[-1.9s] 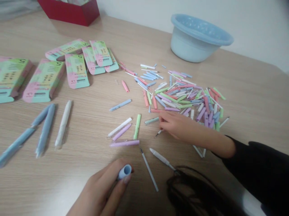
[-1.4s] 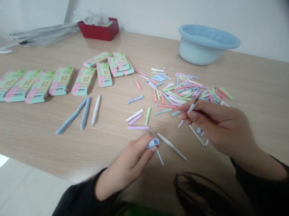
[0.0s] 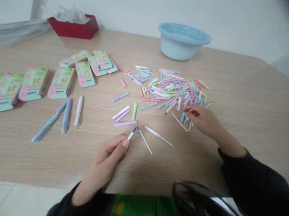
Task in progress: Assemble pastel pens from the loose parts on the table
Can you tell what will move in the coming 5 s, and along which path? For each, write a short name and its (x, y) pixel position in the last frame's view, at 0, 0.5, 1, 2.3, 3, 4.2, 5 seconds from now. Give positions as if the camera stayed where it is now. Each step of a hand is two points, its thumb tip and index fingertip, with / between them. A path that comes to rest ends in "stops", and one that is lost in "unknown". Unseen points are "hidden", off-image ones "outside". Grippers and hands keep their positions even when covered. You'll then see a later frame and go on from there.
white ink refill: (131, 135) (117, 131) (124, 132) (146, 135) (151, 138) (152, 133) (141, 138)
left hand: (129, 138)/(122, 158) (116, 134)/(112, 151) (123, 137)/(127, 147) (144, 140)/(144, 157) (149, 143)/(149, 159) (150, 133)/(155, 149) (142, 138)/(134, 159)
right hand: (188, 113)/(182, 113) (148, 128)/(149, 132) (138, 126)/(141, 129) (159, 115)/(157, 116) (156, 126)/(155, 130) (148, 130)/(155, 140) (190, 113)/(184, 113)

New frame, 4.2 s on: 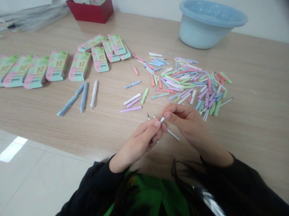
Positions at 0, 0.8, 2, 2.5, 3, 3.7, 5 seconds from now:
light blue pen rear barrel: hidden (138, 149) hidden hidden hidden (154, 136) (156, 133)
white ink refill: (162, 120) (151, 123) (160, 125) (164, 128) hidden hidden hidden
light blue tapered pen front section: hidden (197, 106) (175, 107) (180, 114) (180, 116) (171, 127) (175, 129)
left hand: (161, 119)/(164, 135) (152, 122)/(143, 141) (161, 125)/(150, 144) (165, 128)/(153, 146) (167, 130)/(154, 145) (161, 142)/(171, 136) (160, 136)/(159, 146)
right hand: (160, 115)/(166, 126) (204, 107)/(197, 106) (174, 112)/(172, 113) (178, 119)/(177, 120) (178, 122)/(177, 122) (168, 133)/(167, 132) (168, 133)/(168, 132)

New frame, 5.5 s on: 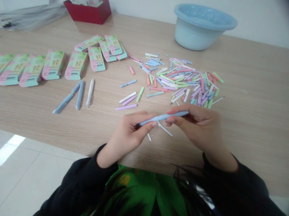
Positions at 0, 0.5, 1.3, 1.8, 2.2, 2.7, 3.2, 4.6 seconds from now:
light blue pen rear barrel: (148, 122) (154, 123) (162, 120) (160, 118) (164, 118) (163, 119) (156, 119) (155, 115)
light blue tapered pen front section: (174, 115) (176, 112) (178, 111) (179, 111) (178, 110) (179, 112) (177, 111) (171, 109)
left hand: (159, 123)/(160, 129) (166, 122)/(160, 124) (164, 119)/(165, 133) (162, 114)/(155, 129) (168, 120)/(164, 125) (165, 119)/(161, 128) (165, 120)/(165, 125) (156, 118)/(159, 123)
right hand: (164, 120)/(167, 116) (165, 117)/(171, 119) (171, 114)/(173, 117) (172, 113)/(174, 114) (170, 112)/(172, 114) (169, 112)/(174, 118) (169, 111)/(172, 115) (165, 107)/(164, 111)

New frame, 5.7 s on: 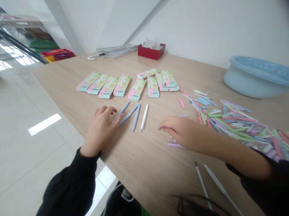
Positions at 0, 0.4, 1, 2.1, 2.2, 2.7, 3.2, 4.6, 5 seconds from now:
light blue pen rear barrel: (124, 120) (123, 118) (140, 116) (260, 189) (257, 187) (251, 187) (255, 189) (263, 192) (279, 215)
light blue tapered pen front section: (134, 109) (133, 110) (155, 109) (288, 190) (286, 189) (276, 189) (279, 190) (284, 191) outside
left hand: (123, 115)/(118, 114) (123, 121)/(122, 120) (138, 121)/(140, 121) (248, 182)/(252, 195) (246, 181)/(250, 195) (250, 191)/(252, 206) (250, 189)/(243, 207) (270, 204)/(242, 192) outside
right hand: (166, 127)/(157, 130) (136, 107)/(133, 109) (153, 110)/(152, 115) outside/(288, 192) outside/(284, 191) (271, 197)/(270, 191) (274, 195)/(271, 190) (285, 197)/(275, 196) outside

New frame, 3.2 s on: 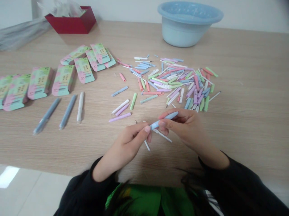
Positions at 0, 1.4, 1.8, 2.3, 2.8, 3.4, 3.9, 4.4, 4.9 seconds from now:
light blue pen rear barrel: (153, 127) (154, 126) (150, 138) (152, 140) (158, 133) (155, 131) (151, 131) (142, 137) (140, 132)
light blue tapered pen front section: (168, 118) (170, 118) (174, 116) (172, 118) (185, 112) (193, 103) (226, 86) (198, 108) (186, 118)
left hand: (153, 128)/(152, 142) (161, 131)/(149, 133) (144, 156)/(162, 134) (148, 151)/(165, 133) (155, 145)/(167, 130) (155, 139)/(155, 144) (152, 135)/(152, 142) (141, 141)/(148, 140) (140, 136)/(142, 138)
right hand: (155, 125)/(159, 122) (158, 123)/(159, 125) (173, 110)/(173, 113) (171, 111)/(171, 114) (175, 114)/(176, 115) (186, 97)/(177, 107) (212, 81)/(201, 100) unknown

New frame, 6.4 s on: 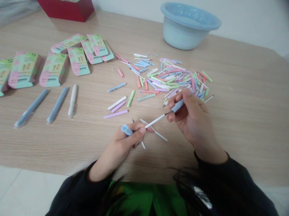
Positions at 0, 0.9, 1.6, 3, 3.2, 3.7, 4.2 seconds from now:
light blue pen rear barrel: (127, 130) (136, 128) (136, 127) (130, 130) (132, 131) (132, 130) (135, 131)
light blue tapered pen front section: (181, 103) (163, 111) (182, 105) (183, 111) (166, 115) (162, 119) (162, 121)
white ink refill: (154, 122) (153, 126) (153, 128) (149, 132) (151, 132) (150, 131) hidden
left hand: (147, 127)/(152, 135) (156, 128)/(154, 136) (153, 127)/(152, 137) (150, 130)/(146, 147) (151, 132)/(147, 148) (152, 132)/(146, 148) (153, 134)/(147, 150)
right hand: (183, 88)/(177, 102) (162, 99)/(159, 114) (181, 91)/(175, 105) (181, 90)/(168, 100) (170, 95)/(163, 109) (162, 103)/(161, 118) (159, 108)/(160, 120)

